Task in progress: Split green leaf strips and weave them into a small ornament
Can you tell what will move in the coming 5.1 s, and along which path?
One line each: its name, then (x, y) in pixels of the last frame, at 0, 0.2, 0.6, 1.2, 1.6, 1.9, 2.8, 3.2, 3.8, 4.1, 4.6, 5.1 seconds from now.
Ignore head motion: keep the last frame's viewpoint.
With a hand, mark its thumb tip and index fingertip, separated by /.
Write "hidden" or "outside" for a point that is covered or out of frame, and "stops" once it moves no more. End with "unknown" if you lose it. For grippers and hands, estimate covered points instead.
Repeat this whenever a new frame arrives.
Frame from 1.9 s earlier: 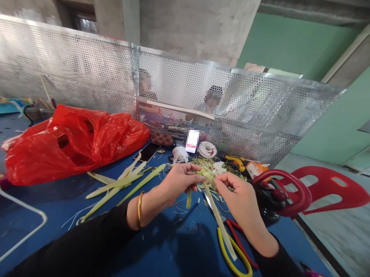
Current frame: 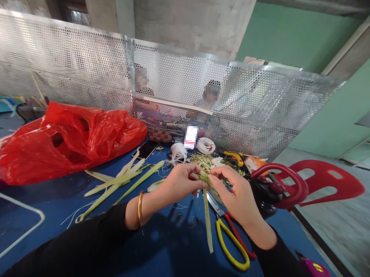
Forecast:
partly woven green leaf strip: (205, 178) (204, 182) (205, 189) (210, 198) (214, 208) (216, 215) (206, 182) (206, 186) (202, 178) (201, 177) (199, 170) (200, 171)
left hand: (208, 186)/(204, 181) (206, 190)/(202, 180) (208, 198)/(206, 187) (208, 204)/(211, 206) (213, 215)/(215, 218) (215, 226)/(217, 231) (212, 187)/(212, 189) (212, 184)/(210, 190) (207, 170)/(202, 180) (210, 176)/(203, 182) (206, 168)/(203, 170) (206, 170)/(204, 174)
right hand: (211, 177)/(210, 180) (207, 179)/(210, 186) (205, 182)/(208, 189) (209, 173)/(211, 181) (210, 172)/(211, 179) (219, 166)/(218, 172) (211, 176)/(209, 180) (213, 173)/(214, 180) (209, 177)/(210, 190) (209, 180)/(217, 197) (215, 177)/(212, 177) (199, 185)/(199, 195)

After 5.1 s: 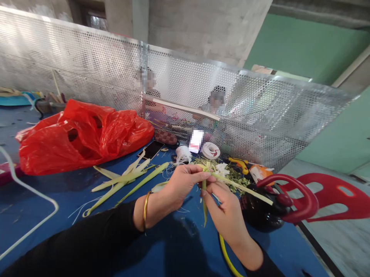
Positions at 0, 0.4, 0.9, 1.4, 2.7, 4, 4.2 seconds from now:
partly woven green leaf strip: (207, 175) (207, 173) (215, 186) (214, 189) (214, 196) (214, 204) (217, 199)
left hand: (213, 174)/(211, 179) (212, 173)/(211, 177) (219, 185)/(215, 187) (220, 187)/(212, 198) (221, 197)/(213, 209) (221, 206)/(213, 215) (221, 193)/(218, 207)
right hand: (205, 189)/(205, 200) (203, 193)/(202, 205) (224, 180)/(223, 189) (215, 179)/(219, 190) (212, 183)/(216, 193) (207, 184)/(211, 192) (216, 178)/(214, 179)

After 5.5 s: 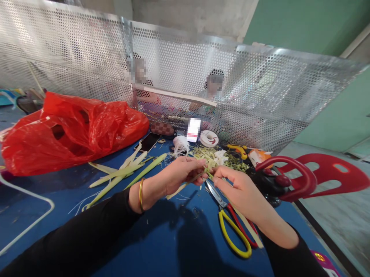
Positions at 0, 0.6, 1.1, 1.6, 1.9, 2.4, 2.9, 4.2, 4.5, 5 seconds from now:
partly woven green leaf strip: (209, 174) (209, 173) (207, 172) (208, 172) (209, 172) (208, 173) (209, 182) (210, 169) (207, 171) (207, 173)
left hand: (211, 161)/(207, 172) (212, 167)/(208, 173) (213, 170)/(209, 174) (215, 168)/(209, 172) (211, 171)/(208, 171) (210, 169)/(207, 170) (217, 182)/(215, 186) (215, 173)/(213, 178) (214, 172)/(212, 177) (213, 174)/(209, 180)
right hand: (215, 177)/(221, 188) (214, 177)/(219, 188) (211, 176)/(218, 187) (213, 176)/(221, 188) (213, 174)/(220, 185) (211, 176)/(220, 188) (219, 163)/(222, 175) (214, 163)/(217, 174) (211, 164)/(215, 174) (210, 166)/(216, 176)

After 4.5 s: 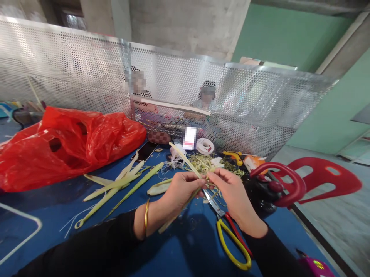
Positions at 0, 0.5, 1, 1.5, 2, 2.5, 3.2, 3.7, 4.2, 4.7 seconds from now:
partly woven green leaf strip: (203, 179) (204, 181) (205, 184) (197, 189) (189, 176) (195, 186) (205, 177) (197, 172) (198, 180) (204, 182)
left hand: (210, 180)/(208, 186) (209, 183)/(205, 189) (209, 189)/(206, 198) (202, 185)/(200, 188) (195, 168)/(197, 171) (205, 178)/(202, 180) (201, 174)/(202, 176) (192, 168)/(196, 168) (199, 173)/(199, 177) (208, 183)/(208, 190)
right hand: (207, 173)/(211, 182) (206, 174)/(212, 185) (210, 172)/(215, 180) (198, 197)/(193, 198) (194, 194)/(191, 199) (197, 192)/(191, 192) (206, 172)/(215, 186) (208, 173)/(204, 171) (207, 182)/(198, 183) (207, 175)/(208, 183)

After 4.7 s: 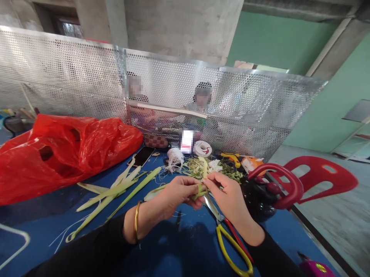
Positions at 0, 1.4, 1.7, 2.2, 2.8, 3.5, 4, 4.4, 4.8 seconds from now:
left hand: (206, 189)/(206, 196) (202, 192)/(205, 196) (201, 191)/(203, 194) (199, 190)/(205, 195) (198, 182)/(204, 191) (200, 184)/(206, 192) (203, 186)/(209, 194) (197, 181)/(201, 186) (203, 186)/(208, 195)
right hand: (205, 180)/(206, 188) (225, 171)/(217, 167) (215, 184)/(209, 184) (210, 183)/(207, 190) (218, 189)/(219, 196) (216, 189)/(214, 195) (209, 186)/(208, 190) (216, 183)/(211, 181) (211, 186)/(208, 184)

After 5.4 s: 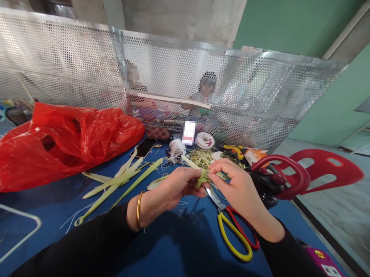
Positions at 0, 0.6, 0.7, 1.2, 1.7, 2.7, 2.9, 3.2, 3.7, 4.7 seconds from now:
partly woven green leaf strip: (202, 177) (201, 173) (203, 174) (209, 181) (207, 178) (205, 175) (205, 175) (205, 174) (207, 174) (202, 171)
left hand: (204, 174)/(209, 182) (198, 168)/(204, 176) (201, 171)/(206, 179) (208, 179)/(203, 191) (205, 173)/(209, 184) (188, 161)/(193, 172) (191, 161)/(192, 173) (194, 160)/(193, 173) (211, 172)/(213, 172) (206, 171)/(205, 178)
right hand: (212, 174)/(214, 180) (213, 165)/(209, 179) (211, 165)/(205, 175) (212, 164)/(216, 176) (212, 166)/(216, 176) (221, 163)/(221, 173) (221, 162)/(223, 174) (222, 161)/(223, 173) (220, 164)/(220, 174) (210, 167)/(208, 171)

